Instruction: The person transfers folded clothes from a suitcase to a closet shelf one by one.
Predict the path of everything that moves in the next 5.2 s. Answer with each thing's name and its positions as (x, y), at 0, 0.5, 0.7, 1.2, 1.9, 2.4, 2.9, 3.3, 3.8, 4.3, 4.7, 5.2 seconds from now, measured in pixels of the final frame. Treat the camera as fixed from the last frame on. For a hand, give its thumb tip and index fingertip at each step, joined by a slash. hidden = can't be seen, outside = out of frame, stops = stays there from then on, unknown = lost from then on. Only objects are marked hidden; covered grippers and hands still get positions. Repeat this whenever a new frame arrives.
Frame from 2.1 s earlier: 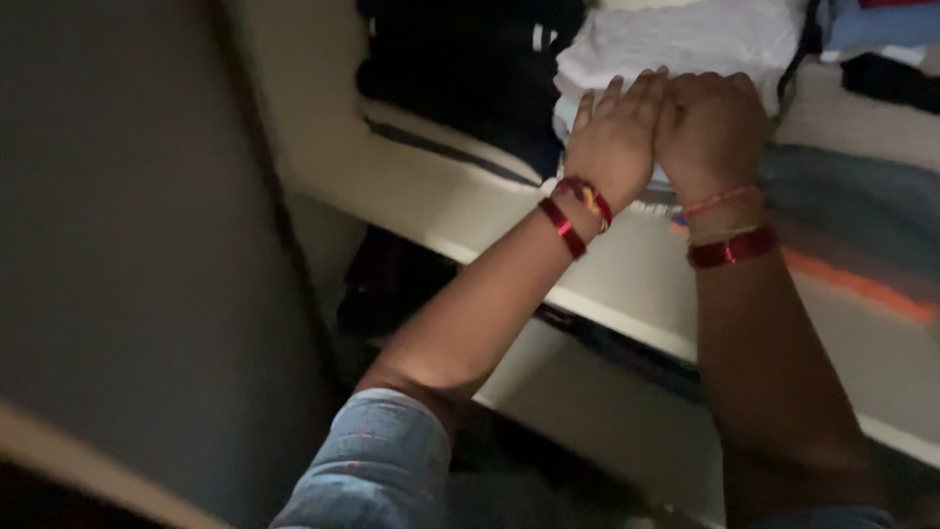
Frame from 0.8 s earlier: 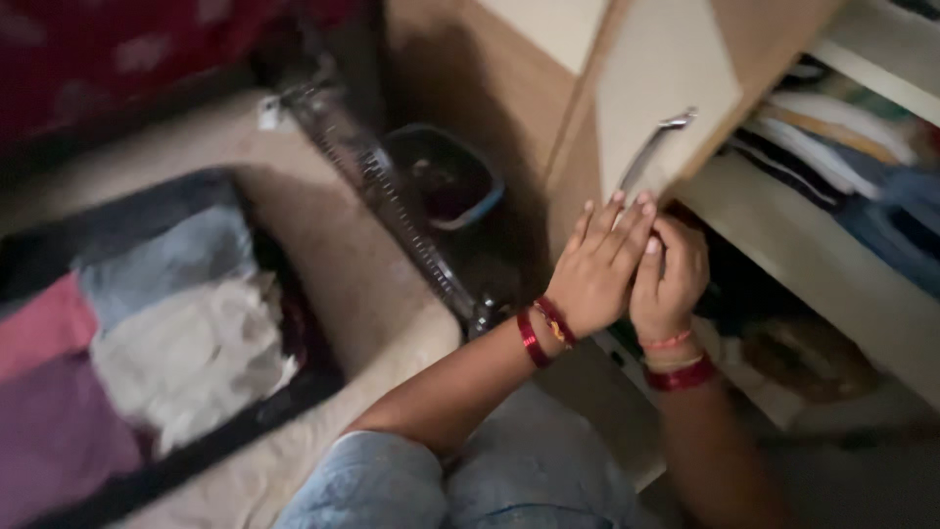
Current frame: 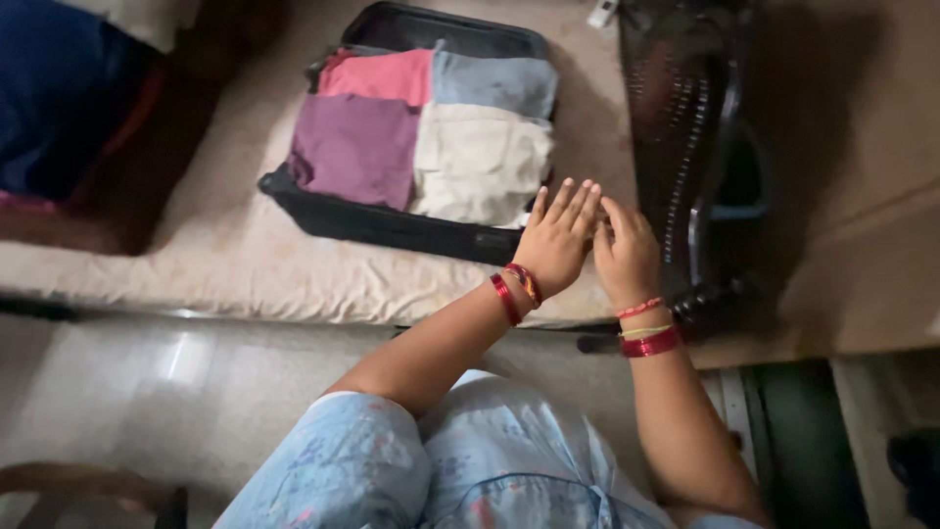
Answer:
folded off-white garment: (479, 162) (479, 162) (491, 156) (495, 167) (495, 159) (499, 155) (499, 160) (484, 183) (486, 176) (505, 150) (583, 138) (855, 329)
left hand: (589, 239)/(594, 187) (438, 190)/(427, 154) (425, 191)/(424, 188) (431, 212)/(431, 214) (417, 177)/(423, 192) (459, 164)/(445, 135) (451, 141)/(456, 126) (430, 177)/(433, 168) (433, 183)/(447, 131) (457, 153)/(464, 88) (522, 138)/(545, 53) (774, 296)/(881, 216)
right hand: (598, 222)/(603, 198) (449, 178)/(447, 156) (437, 185)/(431, 171) (439, 201)/(426, 176) (461, 195)/(456, 186) (507, 191)/(505, 181) (575, 200)/(527, 193) (537, 196)/(538, 188) (516, 201)/(530, 158) (531, 168)/(561, 113) (614, 171)/(665, 99) (889, 405)/outside

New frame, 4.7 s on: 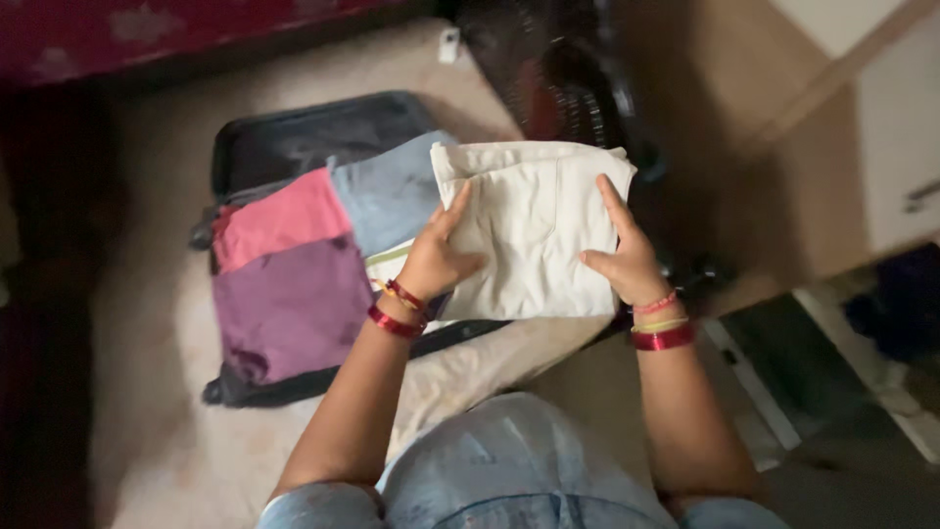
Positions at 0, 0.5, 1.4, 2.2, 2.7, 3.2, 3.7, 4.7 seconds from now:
folded off-white garment: (532, 229) (899, 330) outside outside outside outside outside outside
left hand: (482, 262)/(468, 180) (787, 327)/(849, 241) outside outside outside outside outside outside
right hand: (583, 257)/(599, 178) (912, 374)/outside outside outside outside outside outside outside

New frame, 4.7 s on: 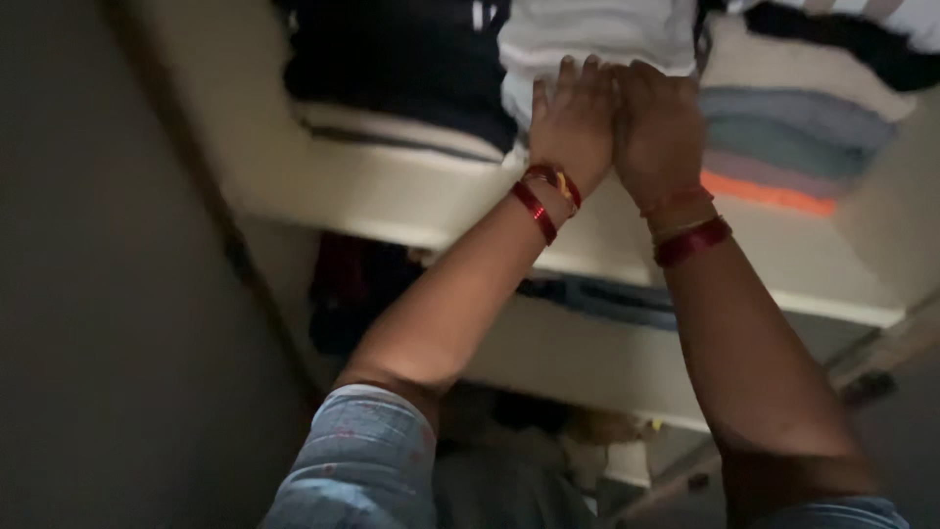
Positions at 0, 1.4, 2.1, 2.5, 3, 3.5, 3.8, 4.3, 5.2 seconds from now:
left hand: (605, 111)/(605, 68) outside outside outside outside outside outside outside outside
right hand: (623, 98)/(618, 70) outside outside outside outside outside outside outside outside

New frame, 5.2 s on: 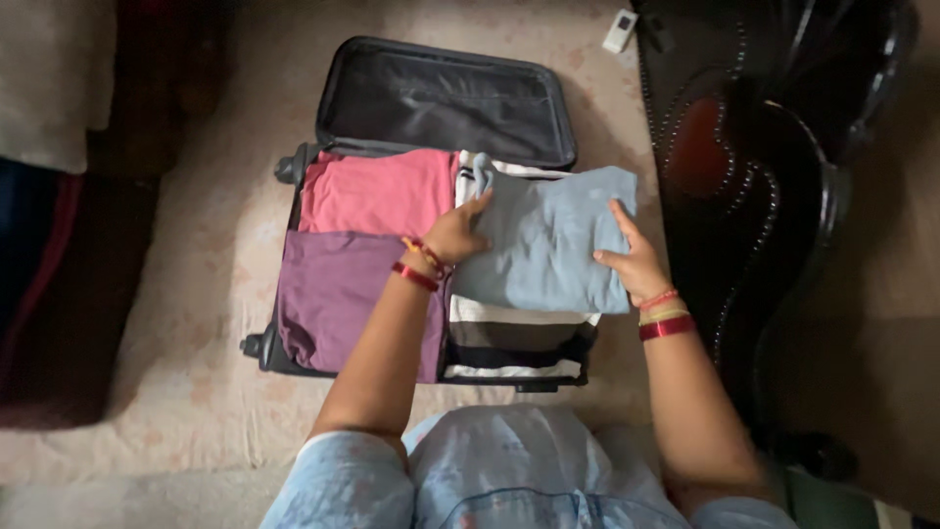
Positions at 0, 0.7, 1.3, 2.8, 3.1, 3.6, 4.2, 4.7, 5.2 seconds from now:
folded light blue garment: (546, 240) (747, 371) outside outside outside hidden outside outside outside
left hand: (487, 245)/(490, 191) (669, 347)/(713, 279) outside outside unknown
right hand: (597, 259)/(607, 205) (774, 417)/(854, 374) outside unknown

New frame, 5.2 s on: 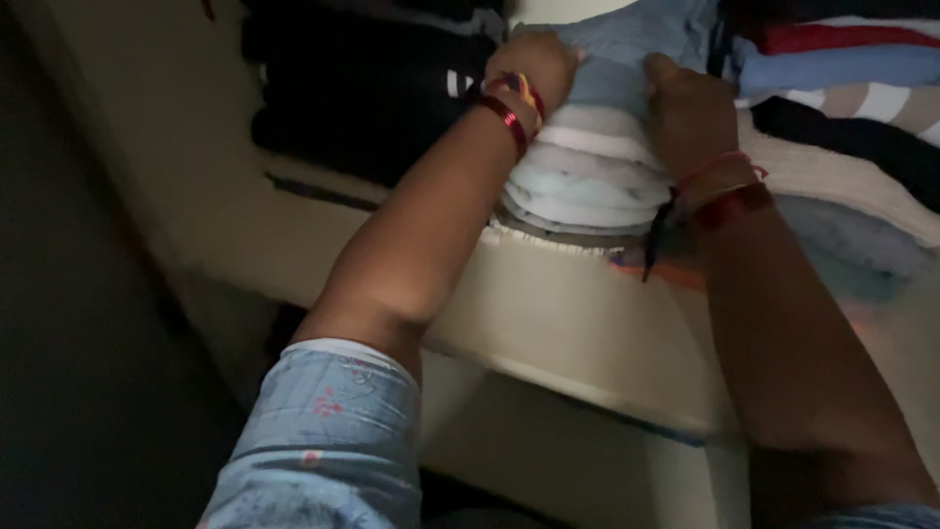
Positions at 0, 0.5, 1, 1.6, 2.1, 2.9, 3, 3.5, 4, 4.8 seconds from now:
folded light blue garment: (617, 56) (591, 89) hidden hidden hidden hidden hidden hidden hidden hidden
left hand: (581, 59)/(550, 62) (598, 178)/(601, 115) (541, 489)/(544, 421) outside unknown
right hand: (660, 87)/(649, 75) (618, 162)/(612, 125) (540, 512)/(559, 433) outside unknown

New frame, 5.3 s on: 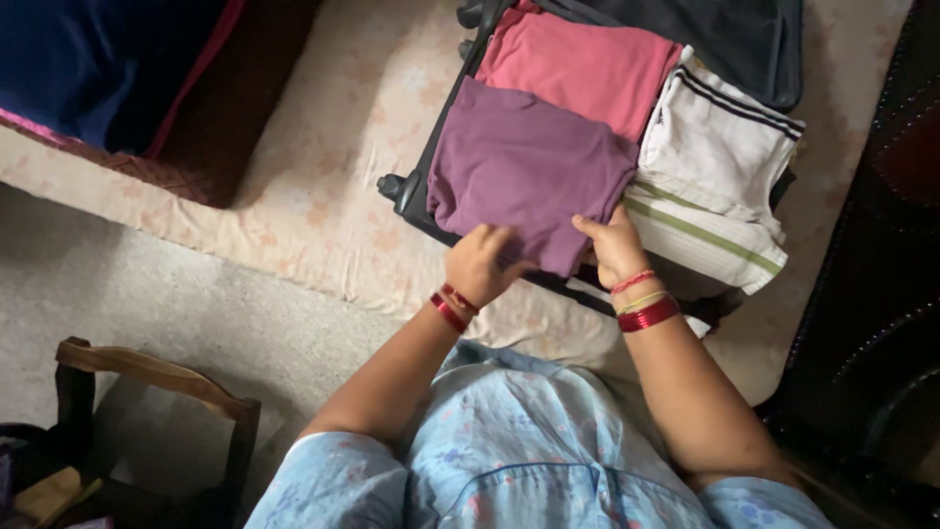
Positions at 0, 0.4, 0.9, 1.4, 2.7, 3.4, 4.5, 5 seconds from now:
folded purple garment: (529, 173) (528, 163) (520, 162) (525, 180) (808, 342) outside outside hidden
left hand: (530, 265)/(510, 236) (540, 230)/(533, 222) (529, 268)/(523, 260) (404, 132)/(454, 150) (739, 310)/(828, 216) outside outside unknown
right hand: (576, 219)/(591, 187) (590, 207)/(621, 194) (584, 198)/(574, 201) (582, 227)/(576, 196) (872, 444)/outside outside unknown

